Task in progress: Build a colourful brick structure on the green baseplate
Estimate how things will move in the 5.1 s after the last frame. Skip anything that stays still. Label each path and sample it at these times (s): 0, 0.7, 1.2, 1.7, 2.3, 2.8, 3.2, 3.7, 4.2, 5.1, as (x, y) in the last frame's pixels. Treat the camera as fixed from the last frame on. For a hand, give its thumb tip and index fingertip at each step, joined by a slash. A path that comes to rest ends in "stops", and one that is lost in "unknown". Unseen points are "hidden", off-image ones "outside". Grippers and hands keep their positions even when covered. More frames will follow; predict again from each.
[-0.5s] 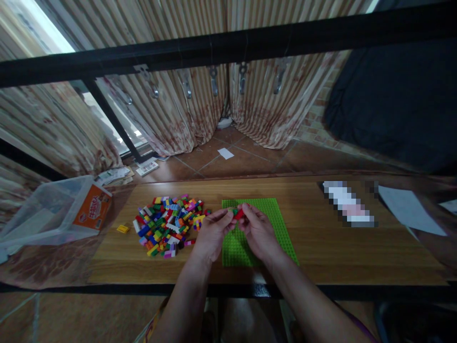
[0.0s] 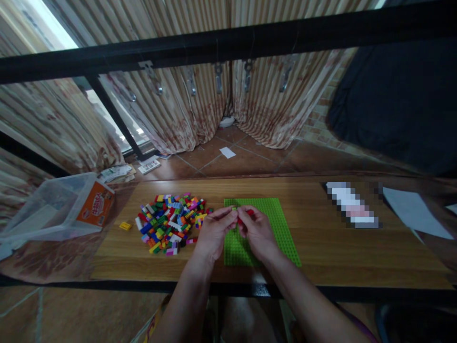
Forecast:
long red brick: (237, 217) (230, 222) (209, 219) (204, 236) (204, 249) (182, 250) (177, 247) stops
blue and green brick stack: hidden hidden hidden hidden hidden (143, 217) (162, 208) (174, 207) (185, 207) (206, 201)
yellow and lime brick cluster: hidden hidden hidden hidden hidden hidden (169, 224) hidden hidden (204, 220)
left hand: (240, 215)/(237, 210) (220, 212)/(220, 215) (188, 230)/(193, 226) (146, 213)/(145, 211) (149, 209)/(148, 213) (137, 217)/(141, 217) (154, 208)/(157, 209) (169, 202)/(183, 207) (174, 202)/(184, 212) (166, 209)/(164, 215)
right hand: (238, 208)/(239, 214) (227, 211)/(230, 218) (203, 219)/(206, 219) (201, 218)/(203, 214) (201, 233)/(204, 229) (191, 241)/(192, 233) (170, 207)/(174, 201) (174, 200)/(174, 202) (186, 196)/(183, 207) (206, 191)/(200, 196)

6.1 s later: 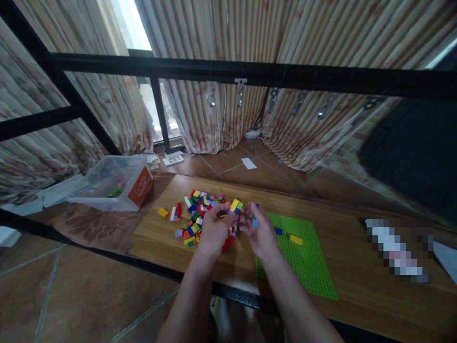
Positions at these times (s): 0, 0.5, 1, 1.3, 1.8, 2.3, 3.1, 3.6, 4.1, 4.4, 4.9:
blue and green brick stack: (254, 221) (244, 209) (242, 212) (233, 220) (236, 209) (231, 212) (238, 208) (238, 212) (233, 209) (237, 212) (236, 214)
yellow and lime brick cluster: (236, 206) (231, 210) (219, 207) (215, 206) (224, 205) (218, 210) hidden hidden hidden hidden hidden
left hand: (239, 213)/(235, 209) (238, 218)/(237, 218) (229, 215)/(224, 213) (223, 213)/(218, 212) (230, 215)/(225, 213) (226, 208)/(226, 213) (214, 223)/(213, 218) (239, 213)/(241, 218) (238, 217)/(236, 217) (241, 214)/(238, 218) (238, 213)/(238, 217)
right hand: (252, 203)/(249, 205) (235, 206)/(235, 204) (231, 210)/(232, 209) (227, 220)/(224, 213) (225, 209)/(227, 207) (221, 216)/(222, 212) (230, 208)/(228, 202) (241, 205)/(234, 195) (232, 208)/(232, 202) (238, 202)/(232, 205) (241, 201)/(233, 209)

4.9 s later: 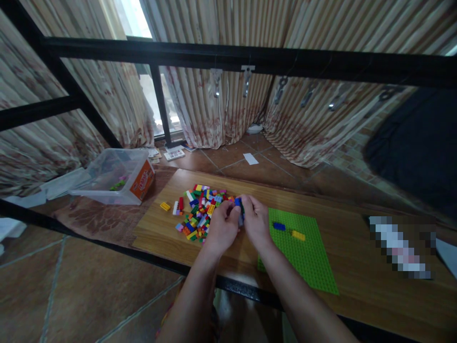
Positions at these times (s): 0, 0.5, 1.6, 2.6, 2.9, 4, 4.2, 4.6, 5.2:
purple, white and yellow brick cluster: hidden hidden hidden (201, 195) (208, 196) (213, 199) (214, 199) (215, 197) (223, 208)
left hand: (241, 208)/(240, 212) (226, 203)/(229, 208) (198, 205)/(198, 208) (200, 193)/(203, 195) (207, 194)/(209, 197) (211, 193)/(215, 196) (213, 192)/(214, 192) (216, 191)/(215, 192) (204, 211)/(206, 207)
right hand: (244, 196)/(236, 204) (239, 192)/(230, 199) (218, 188)/(216, 188) (204, 198)/(201, 190) (212, 193)/(211, 192) (220, 188)/(215, 195) (212, 192)/(212, 195) (218, 190)/(213, 195) (220, 206)/(220, 207)

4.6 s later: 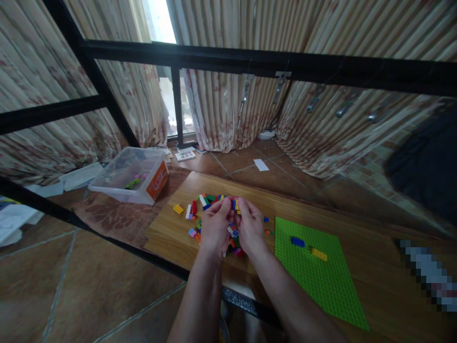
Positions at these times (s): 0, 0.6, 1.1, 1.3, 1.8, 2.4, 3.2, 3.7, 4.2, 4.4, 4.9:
purple, white and yellow brick cluster: (235, 205) (239, 215) (247, 218) hidden hidden hidden hidden hidden hidden hidden hidden
long white brick: (203, 200) (203, 200) (203, 200) (203, 200) (201, 201) (204, 196) (270, 225) (277, 227) (284, 229) (286, 230) (232, 206)
green and orange brick piece: (211, 198) (211, 198) (211, 198) (211, 198) (207, 198) (210, 196) (277, 227) (288, 228) (298, 228) (294, 231) (277, 235)
left hand: (237, 199)/(235, 199) (219, 217)/(220, 213) (211, 217)/(213, 210) (195, 212)/(196, 207) (184, 216)/(182, 202) (189, 209)/(189, 202) (270, 215)/(268, 218) (289, 218)/(291, 230) (293, 221)/(295, 235) (287, 217)/(289, 232) (237, 213)/(233, 222)
right hand: (238, 198)/(231, 202) (235, 214)/(235, 214) (239, 221)/(239, 211) (242, 222)/(240, 211) (205, 200)/(202, 194) (205, 199)/(202, 191) (277, 220)/(270, 216) (301, 219)/(290, 224) (305, 221)/(293, 229) (303, 220)/(288, 226) (262, 228)/(261, 231)

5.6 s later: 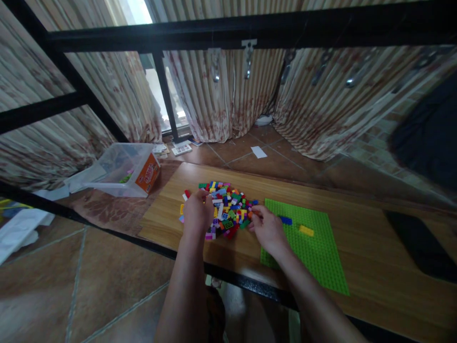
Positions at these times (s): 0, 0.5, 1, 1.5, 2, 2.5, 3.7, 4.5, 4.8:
left hand: (209, 197)/(210, 195) (185, 191)/(187, 189) (181, 189)/(184, 189) (192, 188)/(195, 188) (201, 183)/(204, 191) (202, 185)/(205, 191) (210, 198)/(210, 194) (197, 204)/(199, 201) (196, 197)/(200, 196)
right hand: (253, 215)/(248, 211) (243, 195)/(241, 192) (214, 188)/(213, 188) (206, 184)/(203, 184) (200, 182)/(203, 189) (204, 183)/(208, 192) (205, 194)/(207, 198) (225, 194)/(222, 191) (225, 189)/(225, 190)

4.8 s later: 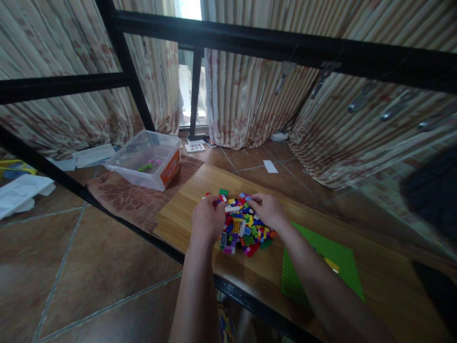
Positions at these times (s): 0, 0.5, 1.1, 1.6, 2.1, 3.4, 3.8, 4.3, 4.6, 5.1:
small light blue brick: (248, 198) (247, 201) (256, 214) (252, 213) (258, 217) hidden hidden hidden hidden hidden
left hand: (223, 203)/(225, 203) (246, 203)/(250, 209) (233, 206)/(236, 207) (248, 203)/(249, 214) (227, 205)/(232, 206) (202, 188)/(204, 186) (214, 188)/(214, 187) (213, 191)/(213, 189) (211, 189)/(212, 188) (215, 190)/(216, 188)
right hand: (249, 200)/(247, 201) (247, 205)/(243, 203) (258, 216)/(255, 216) (255, 217)/(250, 213) (259, 220)/(256, 213) (240, 240)/(234, 240) (237, 266)/(231, 260) (226, 245)/(224, 234) (220, 243)/(221, 232) (220, 238)/(218, 239)

